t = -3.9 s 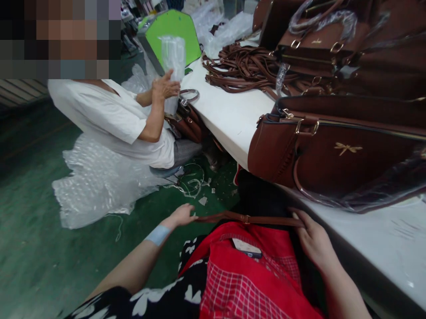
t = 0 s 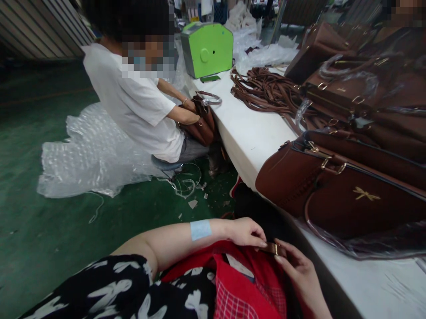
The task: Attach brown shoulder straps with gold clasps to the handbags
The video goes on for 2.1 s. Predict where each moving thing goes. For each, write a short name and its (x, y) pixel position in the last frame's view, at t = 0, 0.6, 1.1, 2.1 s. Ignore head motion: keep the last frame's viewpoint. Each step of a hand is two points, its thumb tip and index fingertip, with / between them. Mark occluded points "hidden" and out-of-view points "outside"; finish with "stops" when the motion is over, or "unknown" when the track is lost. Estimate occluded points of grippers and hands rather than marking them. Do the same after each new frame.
brown shoulder strap with gold clasps: (272, 249) (274, 246) (272, 243) (288, 246)
left hand: (266, 250)/(264, 251) (271, 247)/(265, 246) (262, 244)/(260, 245) (281, 246)/(280, 247)
right hand: (276, 258)/(275, 242) (273, 254)/(273, 239) (278, 250)/(279, 237) (284, 249)/(284, 235)

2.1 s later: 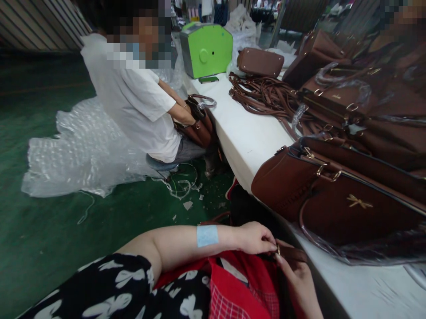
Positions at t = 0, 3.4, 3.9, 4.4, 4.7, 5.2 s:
brown shoulder strap with gold clasps: (282, 252) (241, 219) (247, 229) (255, 228) (266, 236) (253, 235)
left hand: (276, 252)/(274, 252) (238, 200)/(244, 211) (248, 210)/(253, 223) (246, 230)/(250, 228) (257, 243)/(258, 232) (251, 226)/(250, 222)

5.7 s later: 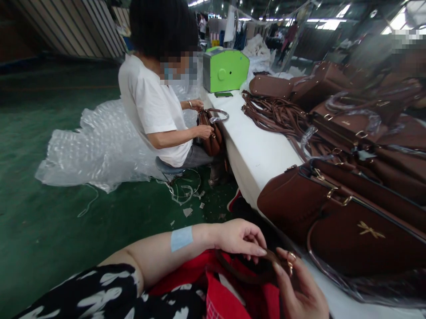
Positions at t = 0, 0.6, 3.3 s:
brown shoulder strap with gold clasps: (272, 261) (274, 261) (281, 243)
left hand: (270, 257)/(264, 253) (270, 258)/(266, 260) (280, 259)/(277, 251)
right hand: (276, 266)/(276, 253) (286, 270)/(288, 257) (290, 254)/(301, 231)

